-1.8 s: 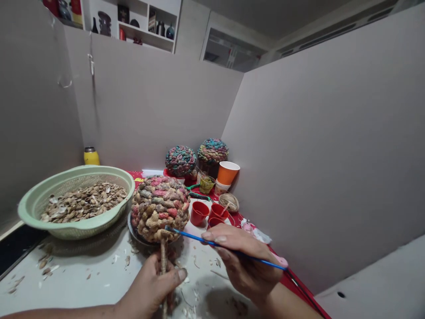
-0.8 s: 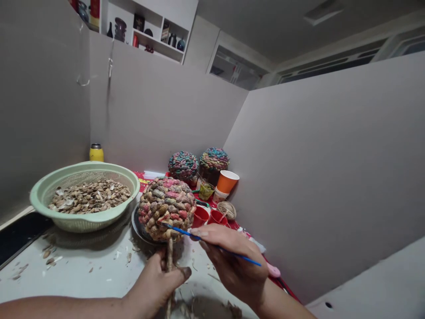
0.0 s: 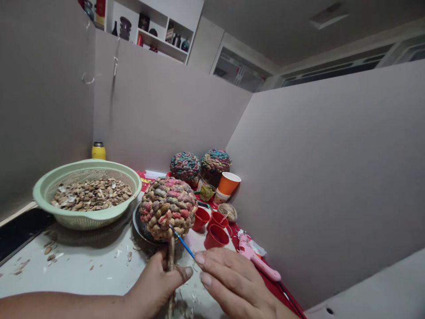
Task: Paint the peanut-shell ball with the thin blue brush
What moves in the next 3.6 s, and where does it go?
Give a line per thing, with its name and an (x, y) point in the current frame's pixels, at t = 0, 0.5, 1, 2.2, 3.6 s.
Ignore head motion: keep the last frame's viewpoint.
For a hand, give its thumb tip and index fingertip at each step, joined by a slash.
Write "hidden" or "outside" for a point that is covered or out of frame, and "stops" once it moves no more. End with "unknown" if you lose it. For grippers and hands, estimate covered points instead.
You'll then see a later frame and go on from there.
thin blue paintbrush: (225, 248) (231, 250) (239, 244) (222, 267) (242, 239)

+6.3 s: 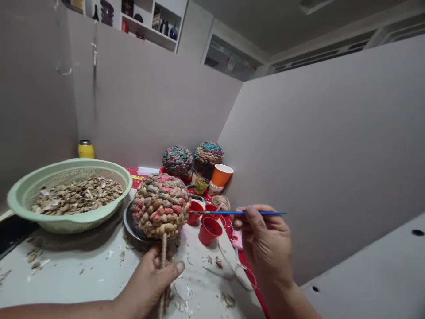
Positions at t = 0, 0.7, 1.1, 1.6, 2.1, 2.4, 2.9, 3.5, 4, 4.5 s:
thin blue paintbrush: (239, 213) (212, 221) (201, 229) (221, 235) (226, 221) (215, 223) (232, 223) (228, 234) (235, 234) (218, 236)
right hand: (246, 207)/(244, 211) (205, 218)/(206, 222) (194, 224)/(194, 230) (210, 229)/(210, 235) (217, 215)/(218, 222) (208, 216)/(209, 225) (230, 216)/(231, 225) (221, 230)/(220, 233) (232, 232)/(230, 235) (220, 236)/(216, 235)

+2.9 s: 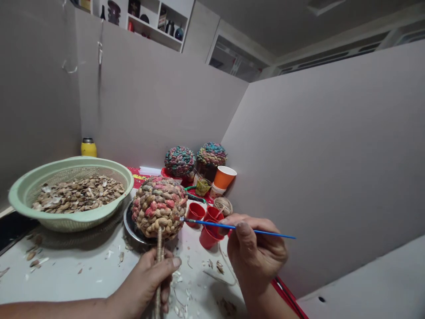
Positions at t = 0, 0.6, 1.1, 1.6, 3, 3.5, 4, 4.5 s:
thin blue paintbrush: (236, 228) (232, 239) (240, 240) (222, 241) (247, 205) (273, 206) (235, 225) (230, 228)
left hand: (181, 252)/(173, 261) (176, 258)/(167, 265) (179, 265)/(168, 265) (181, 270)/(172, 261) (176, 262)/(162, 265) (175, 257)/(168, 254) (180, 256)/(169, 255) (178, 253)/(166, 260)
right hand: (234, 220)/(235, 230) (224, 234)/(224, 237) (237, 238)/(234, 240) (223, 241)/(219, 240) (257, 198)/(240, 206) (279, 198)/(260, 206) (231, 219)/(228, 228) (222, 223)/(224, 236)

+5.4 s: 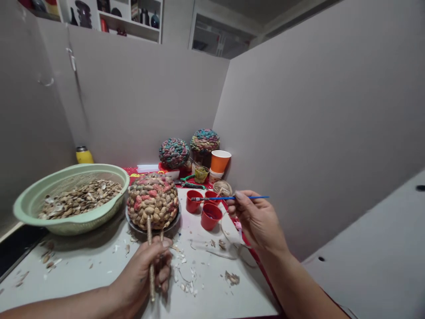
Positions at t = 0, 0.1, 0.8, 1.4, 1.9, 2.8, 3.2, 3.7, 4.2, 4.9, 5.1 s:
thin blue paintbrush: (221, 198) (221, 197) (191, 200) (198, 212) (202, 214) (192, 227) (193, 234) (194, 237) (206, 244) (196, 230) (201, 229)
left hand: (172, 239)/(167, 247) (172, 240)/(167, 247) (173, 243)/(171, 245) (174, 244)/(171, 243) (175, 242)/(172, 246) (178, 245)/(174, 249) (180, 245)/(174, 249) (180, 246)/(174, 251) (178, 245)/(175, 248) (175, 236)/(170, 249) (174, 236)/(171, 249)

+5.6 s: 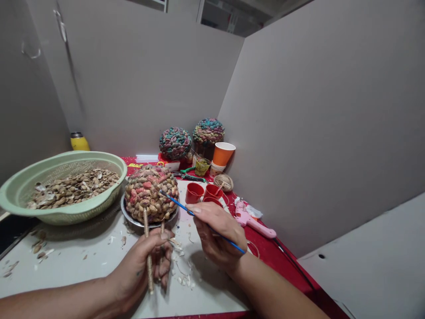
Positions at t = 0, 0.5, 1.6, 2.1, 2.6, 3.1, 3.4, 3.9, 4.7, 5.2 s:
thin blue paintbrush: (201, 221) (199, 214) (260, 194) (227, 200) (236, 200) (247, 198) (225, 191) (208, 198) (204, 217) (205, 229)
left hand: (174, 232)/(170, 241) (171, 236)/(172, 236) (170, 230)/(173, 231) (170, 230)/(175, 233) stops
right hand: (196, 219)/(187, 213) (195, 213)/(189, 207) (245, 189)/(241, 181) (217, 200)/(213, 200) (235, 192)/(234, 199) (249, 190)/(250, 198) (232, 182)/(229, 189) (204, 195)/(201, 197) (198, 215)/(193, 209) (201, 225)/(191, 220)

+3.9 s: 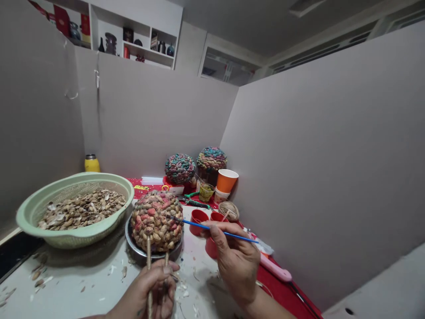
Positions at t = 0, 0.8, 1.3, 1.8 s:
thin blue paintbrush: (215, 229) (211, 250) (213, 264) (211, 269)
right hand: (211, 226)/(207, 227) (205, 247)/(201, 240) (208, 259)/(199, 252) (206, 262)/(196, 259)

